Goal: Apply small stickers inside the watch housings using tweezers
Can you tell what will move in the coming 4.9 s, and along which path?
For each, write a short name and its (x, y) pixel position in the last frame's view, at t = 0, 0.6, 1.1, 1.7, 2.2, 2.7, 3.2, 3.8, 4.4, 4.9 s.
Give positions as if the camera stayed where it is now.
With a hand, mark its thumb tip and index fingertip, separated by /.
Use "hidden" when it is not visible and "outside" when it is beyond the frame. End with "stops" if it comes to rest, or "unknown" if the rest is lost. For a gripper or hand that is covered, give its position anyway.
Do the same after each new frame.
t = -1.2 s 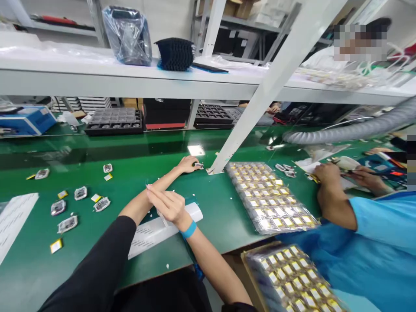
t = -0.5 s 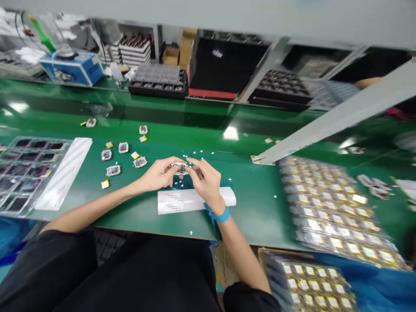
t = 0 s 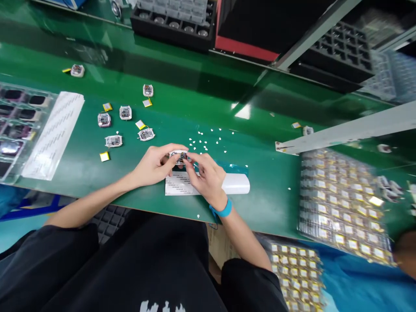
metal tweezers: (196, 169) (189, 170) (193, 167) (188, 167) (182, 175) (186, 174) (200, 156) (215, 176) (219, 179) (236, 171)
left hand: (180, 156)/(188, 151) (175, 157)/(185, 153) (174, 161)/(180, 163) (177, 163)/(179, 159) (178, 163)/(178, 159) (178, 161)/(175, 163) (181, 164)/(182, 160) (184, 181)/(187, 185) (183, 180)/(190, 182) (185, 176)/(191, 177)
right hand: (186, 161)/(184, 155) (182, 164)/(178, 155) (187, 161)/(181, 158) (194, 161)/(181, 152) (190, 167)/(178, 159) (188, 166)/(176, 158) (182, 157)/(180, 164) (219, 166)/(206, 178) (215, 172)/(205, 178) (232, 165)/(220, 168)

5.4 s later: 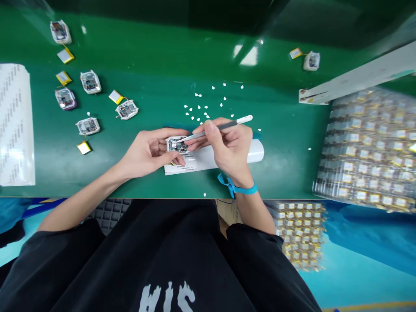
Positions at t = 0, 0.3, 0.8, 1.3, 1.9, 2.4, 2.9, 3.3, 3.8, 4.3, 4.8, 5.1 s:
white watch housing with battery: (177, 145) (176, 144) (175, 145) (158, 130) (162, 133) (176, 145) (146, 106) (156, 116) (159, 124) (161, 126) (160, 126) (164, 122)
metal tweezers: (218, 128) (214, 130) (214, 131) (210, 137) (206, 141) (205, 148) (218, 134) (197, 153) (193, 165) (191, 164) (190, 168) (191, 163)
left hand: (182, 154)/(190, 135) (183, 154)/(191, 137) (181, 155)/(190, 138) (158, 131)/(166, 129) (160, 133)/(165, 131) (173, 145)/(178, 144) (146, 106)/(152, 108) (160, 120)/(154, 122) (162, 128)/(149, 133) (163, 129)/(151, 135) (163, 129)/(151, 134) (171, 125)/(162, 127)
right hand: (205, 121)/(192, 135) (201, 123)/(191, 137) (201, 125)/(189, 140) (197, 136)/(189, 139) (190, 140)/(183, 138) (192, 138)/(183, 136) (209, 131)/(200, 121) (187, 148)/(174, 144) (182, 155)/(169, 152) (181, 155)/(166, 151) (180, 157)/(166, 154) (180, 152)/(169, 148)

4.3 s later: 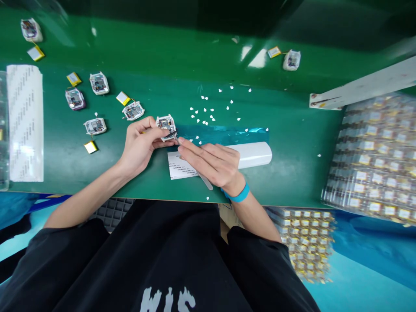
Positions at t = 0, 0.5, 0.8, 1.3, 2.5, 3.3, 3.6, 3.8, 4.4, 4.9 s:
white watch housing with battery: (166, 128) (166, 128) (170, 124) (162, 112) (112, 50) stops
white watch housing with battery: (292, 61) (292, 61) (292, 61) (292, 61) (273, 71) (165, 143) (164, 147) (164, 141) (174, 145) (172, 145)
metal tweezers: (196, 167) (194, 171) (196, 166) (197, 161) (260, 160) (197, 159) (195, 159) (195, 150) (207, 148) (207, 151)
left hand: (169, 131)/(157, 136) (169, 131)/(156, 136) (177, 128)/(167, 129) (168, 116)/(158, 107) (237, 83)/(239, 76) (182, 139)/(186, 135) (179, 142)/(185, 139) (178, 137)/(181, 137) (185, 139)/(188, 139) (185, 139)/(188, 139)
right hand: (185, 157)/(170, 154) (184, 159)/(170, 156) (185, 154)/(174, 150) (190, 147)/(180, 141) (245, 153)/(232, 139) (189, 146)/(186, 141) (195, 146)/(183, 144) (191, 145)/(181, 141) (201, 140)/(187, 137) (195, 139)/(189, 135)

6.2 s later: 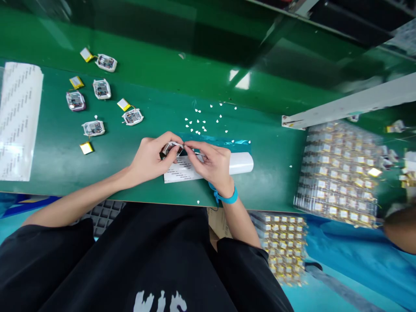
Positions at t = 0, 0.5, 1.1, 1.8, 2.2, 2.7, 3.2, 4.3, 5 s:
white watch housing with battery: (172, 149) (170, 149) (172, 149) (172, 149) (172, 145) (172, 148) (176, 153) hidden (174, 175)
metal tweezers: (197, 154) (204, 143) (197, 153) (195, 153) (198, 153) (186, 164) (188, 162) (218, 170) (246, 162)
left hand: (177, 147)/(183, 145) (176, 146)/(182, 145) (176, 147)/(183, 145) (176, 147)/(182, 145) (175, 146)/(181, 143) (177, 149)/(177, 144) (179, 150)/(175, 152) (171, 176)/(179, 176) (175, 169)/(180, 170)
right hand: (188, 148)/(181, 145) (193, 142)/(190, 137) (188, 147)/(181, 143) (189, 148)/(181, 144) (193, 145)/(182, 135) (193, 153)/(177, 143) (188, 151)/(176, 144) (214, 164)/(203, 169) (241, 153)/(225, 155)

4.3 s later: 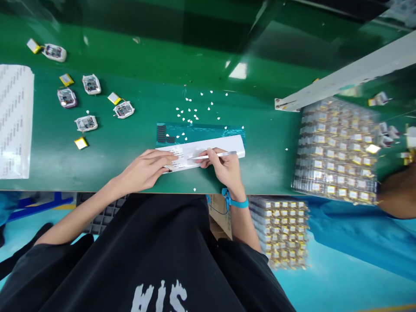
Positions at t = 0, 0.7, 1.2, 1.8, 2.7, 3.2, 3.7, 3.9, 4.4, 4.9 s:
white watch housing with battery: hidden (163, 162) (161, 122) (160, 123) (158, 122) (169, 138) (137, 94) (149, 106) (151, 113) (153, 116)
metal tweezers: (211, 156) (234, 141) (202, 117) (201, 120) (190, 137) (192, 143) (203, 134) (198, 138) (185, 155) (185, 158)
left hand: (166, 166)/(174, 166) (166, 155)/(172, 157) (174, 138)/(178, 121) (175, 141)/(178, 125) (163, 127)/(165, 128) (165, 143)/(169, 144) (138, 101)/(143, 98) (148, 108)/(154, 111) (155, 120)/(146, 126) (157, 123)/(147, 128)
right hand: (206, 149)/(197, 158) (228, 132)/(214, 138) (193, 107)/(179, 124) (190, 111)/(179, 126) (181, 136)/(175, 138) (179, 140)/(172, 139) (191, 126)/(179, 118) (187, 129)/(177, 119) (173, 146)/(157, 140) (171, 146)/(159, 145)

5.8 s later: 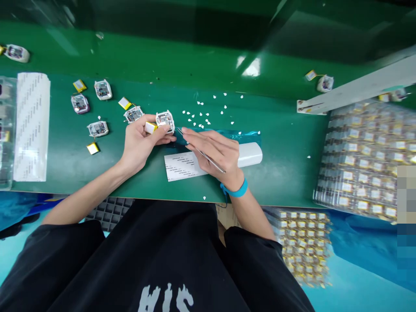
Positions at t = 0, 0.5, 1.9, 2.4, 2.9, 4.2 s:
white watch housing with battery: (165, 122) (141, 46) stops
white watch housing with battery: (134, 114) (134, 114) (181, 133) (176, 136) (180, 144) (178, 143)
metal tweezers: (203, 154) hidden (204, 149) (198, 146) (203, 148) (187, 153)
left hand: (173, 125)/(164, 125) (151, 76)/(142, 64) (193, 135)/(192, 126) (183, 138)/(186, 131) (190, 142)/(191, 139) (184, 143)/(182, 139)
right hand: (189, 146)/(175, 139) (187, 147)/(178, 139) (191, 139)/(190, 133) (190, 142)/(183, 135) (196, 138)/(189, 133) (196, 143)/(179, 131)

